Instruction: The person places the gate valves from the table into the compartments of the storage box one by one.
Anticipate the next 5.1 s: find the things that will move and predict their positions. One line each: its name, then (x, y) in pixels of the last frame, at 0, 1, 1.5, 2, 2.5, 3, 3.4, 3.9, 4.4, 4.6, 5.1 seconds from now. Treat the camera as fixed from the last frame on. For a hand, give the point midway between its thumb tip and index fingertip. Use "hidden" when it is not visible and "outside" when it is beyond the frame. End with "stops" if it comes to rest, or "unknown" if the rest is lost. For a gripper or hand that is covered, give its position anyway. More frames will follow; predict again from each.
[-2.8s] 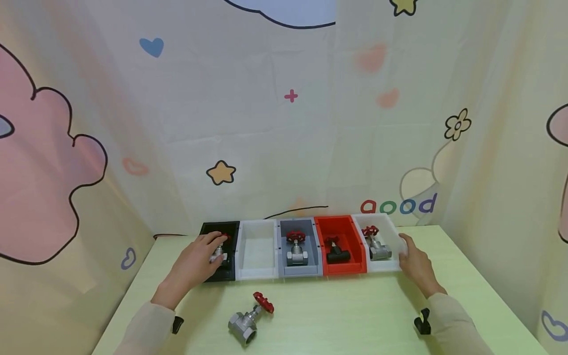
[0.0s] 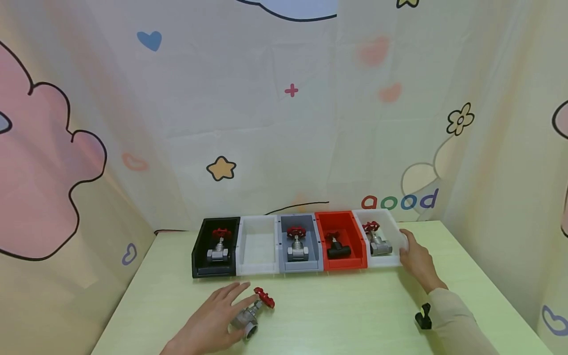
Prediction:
silver gate valve with red handwheel: (251, 314) (251, 314) (251, 314) (252, 314) (251, 314) (252, 314) (253, 314) (252, 312) (251, 310) (251, 308) (247, 302)
left hand: (259, 305) (261, 317) (262, 321) (262, 325) (260, 324) (259, 324) (258, 322) (258, 321) (257, 317) (257, 315) (255, 309)

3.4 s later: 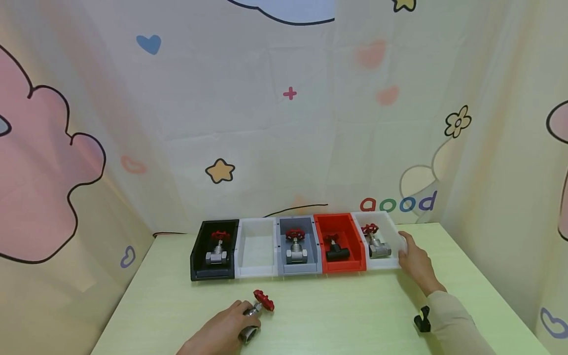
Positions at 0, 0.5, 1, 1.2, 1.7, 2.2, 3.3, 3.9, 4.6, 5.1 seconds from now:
silver gate valve with red handwheel: (251, 317) (251, 315) (249, 312) (249, 311) (246, 305) (244, 287) (243, 265) (242, 254) (244, 243) (248, 238)
left hand: (256, 325) (256, 324) (255, 320) (256, 318) (253, 312) (252, 295) (251, 273) (251, 261) (254, 250) (259, 244)

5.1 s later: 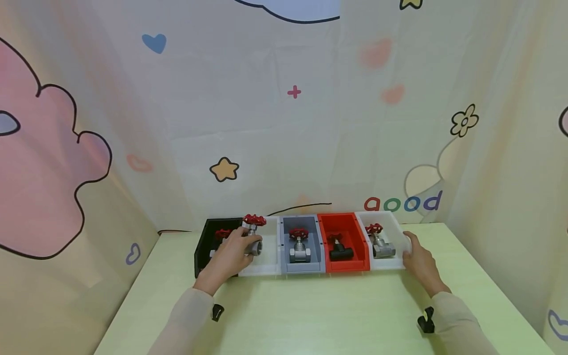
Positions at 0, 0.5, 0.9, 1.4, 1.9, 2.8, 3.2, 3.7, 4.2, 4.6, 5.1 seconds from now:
silver gate valve with red handwheel: (252, 237) (254, 234) (258, 233) (261, 236) (263, 239) (264, 245) stops
left hand: (262, 243) (264, 240) (267, 239) (271, 242) (273, 245) (273, 247) (272, 248) (273, 248) (273, 244) (273, 242) (275, 239)

